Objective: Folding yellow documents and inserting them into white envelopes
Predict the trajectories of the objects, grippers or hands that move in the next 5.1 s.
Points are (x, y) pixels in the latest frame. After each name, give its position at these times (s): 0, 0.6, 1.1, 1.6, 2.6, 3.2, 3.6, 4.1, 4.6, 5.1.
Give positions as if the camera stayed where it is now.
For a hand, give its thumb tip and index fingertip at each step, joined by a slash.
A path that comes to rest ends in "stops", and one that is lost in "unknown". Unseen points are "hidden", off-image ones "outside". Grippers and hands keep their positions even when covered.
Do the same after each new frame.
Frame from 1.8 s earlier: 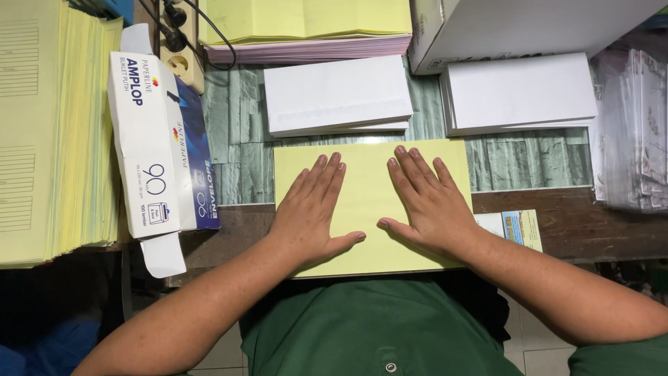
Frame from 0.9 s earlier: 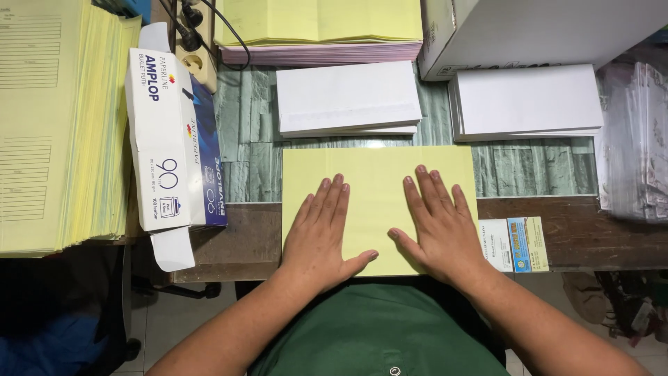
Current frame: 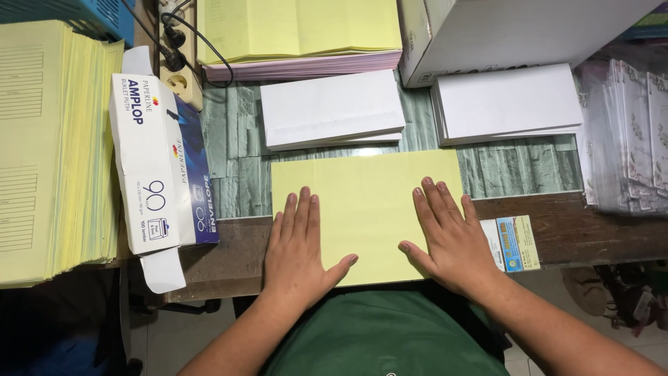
plain creased yellow sheet: (367, 219) (365, 219) (365, 220) (364, 221) (368, 232) (358, 217) (357, 217) (364, 95) (328, 50) (298, 12)
left hand: (355, 260)/(315, 199) (369, 242)/(342, 176) (350, 242)/(319, 177) (349, 243)/(313, 178) (319, 307)/(334, 278) (285, 282)/(298, 266) (306, 272)/(315, 256) (291, 239)/(260, 209) (308, 229)/(303, 210) (311, 231)/(308, 215)
right hand: (401, 246)/(415, 193) (370, 217)/(379, 167) (383, 216)/(396, 165) (384, 217)/(399, 165) (397, 287)/(374, 257) (432, 270)/(402, 248) (399, 267)/(383, 248) (447, 90)/(434, 66) unknown

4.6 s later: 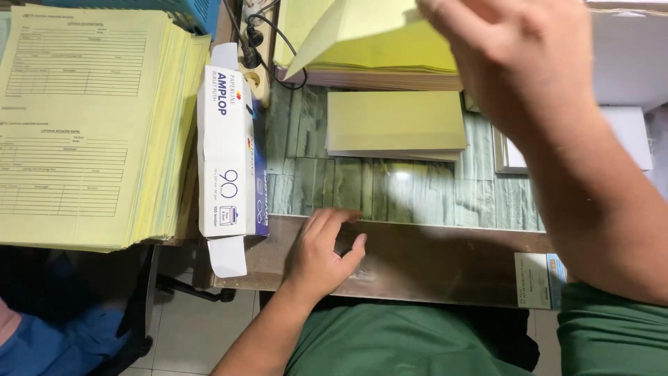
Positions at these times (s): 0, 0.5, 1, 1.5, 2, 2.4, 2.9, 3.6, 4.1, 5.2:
plain creased yellow sheet: (414, 67) (387, 28) (378, 26) (374, 23) (375, 40) stops
white envelope: (396, 121) (396, 121) (396, 121) (396, 121) (396, 121) (396, 121) (394, 127) (436, 153) (425, 226) (434, 193)
yellow printed form: hidden hidden hidden hidden hidden hidden hidden (474, 153) (416, 231) (433, 189)
left hand: (360, 236)/(359, 217) (363, 238)/(362, 222) (363, 238)/(363, 223) (364, 238)/(364, 224) (364, 239)/(364, 227) (366, 237)/(365, 226) (389, 254)/(387, 242) (416, 188)/(418, 152) (428, 243)/(423, 169) (423, 199)/(391, 140)

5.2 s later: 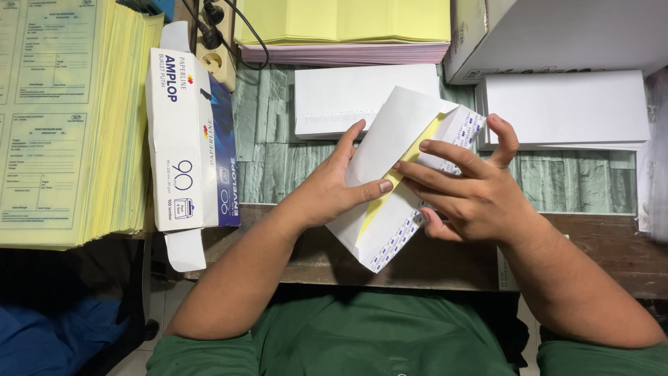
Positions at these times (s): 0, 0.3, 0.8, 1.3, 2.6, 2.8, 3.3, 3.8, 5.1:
white envelope: (402, 178) (388, 163) (382, 209) (366, 220) (581, 80) (581, 92) (557, 118) stops
yellow printed form: (402, 172) (426, 189) (426, 111) (396, 177) (376, 153) (376, 156) (378, 151) (391, 161) (404, 153)
left hand: (388, 185)/(362, 121) (390, 187)/(352, 114) (380, 190)/(384, 140) (383, 165)/(398, 185) (355, 146)/(376, 137) (358, 147)/(379, 139) (368, 157)/(379, 145) (393, 179)/(386, 177) (360, 169)/(361, 121)
right hand: (423, 207)/(405, 179) (476, 226)/(446, 194) (471, 132)/(487, 103) (435, 166)/(413, 163) (639, 92)/(627, 86) (619, 114)/(603, 103) (554, 113)/(556, 99) (414, 177)/(424, 155) (457, 155)/(450, 134)

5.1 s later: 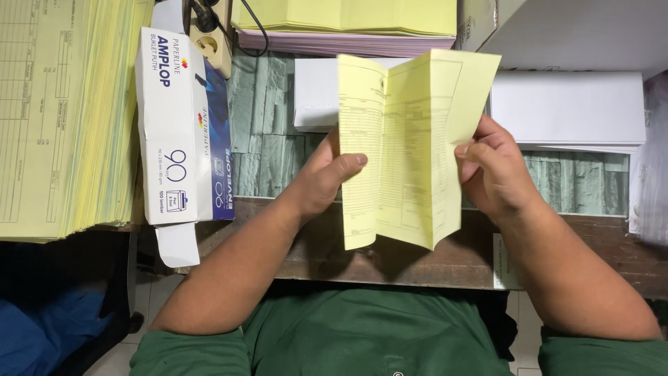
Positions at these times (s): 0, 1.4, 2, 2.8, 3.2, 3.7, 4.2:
yellow printed form: (409, 148) (420, 127) (380, 215) stops
left hand: (364, 163)/(365, 114) (350, 143)/(322, 100) (327, 202)/(290, 150) (380, 231)/(354, 177) (378, 232)/(340, 172) (363, 240)/(314, 174) (408, 237)/(379, 169)
right hand: (461, 153)/(455, 131) (518, 123)/(537, 110) (456, 214)/(496, 159) (391, 228)/(416, 171) (392, 228)/(425, 174) (393, 229)/(428, 174) (395, 229)/(432, 172)

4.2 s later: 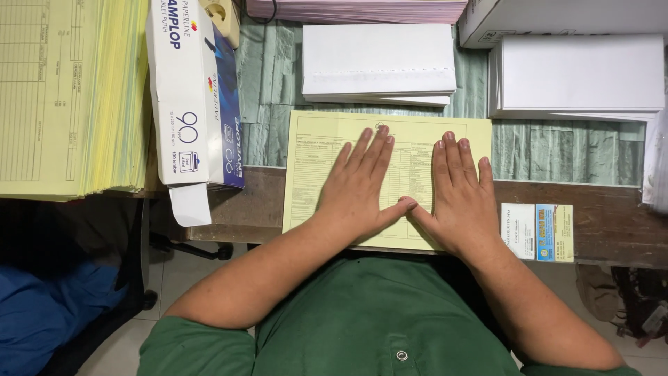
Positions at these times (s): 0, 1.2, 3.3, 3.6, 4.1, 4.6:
left hand: (414, 205)/(385, 139) (365, 193)/(325, 129) (357, 181)/(326, 123) (357, 183)/(327, 125) (351, 181)/(321, 129) (384, 238)/(364, 163)
right hand: (401, 199)/(439, 143) (403, 200)/(438, 145) outside (433, 204)/(437, 142) (412, 207)/(425, 149) (398, 229)/(412, 168)

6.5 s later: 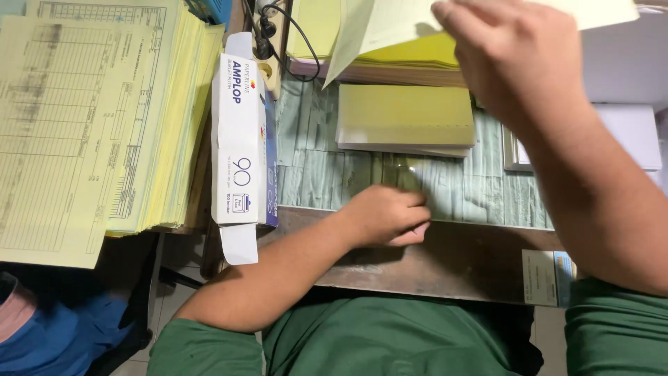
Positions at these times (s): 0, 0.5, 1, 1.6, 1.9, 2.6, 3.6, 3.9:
yellow printed form: (438, 16) (402, 16) (382, 22) (397, 48) stops
white envelope with yellow document: (405, 115) (405, 115) (405, 115) (410, 120) (442, 128) (443, 218) (434, 185) (402, 157)
white envelope: hidden hidden hidden hidden hidden hidden (455, 226) (457, 193)
left hand: (424, 224)/(411, 222) (418, 216)/(407, 218) (414, 204)/(408, 205) (391, 151)/(395, 121) (395, 155)/(393, 123) (427, 231)/(427, 153) (406, 187)/(410, 140) (393, 176)/(411, 134)
right hand: (441, 23)/(429, 29) (413, 58)/(401, 56) (404, 72)/(394, 34) (449, 156)/(440, 130) (478, 150)/(474, 154) (490, 205)/(484, 207) (504, 203)/(505, 175) (503, 178)/(488, 184)

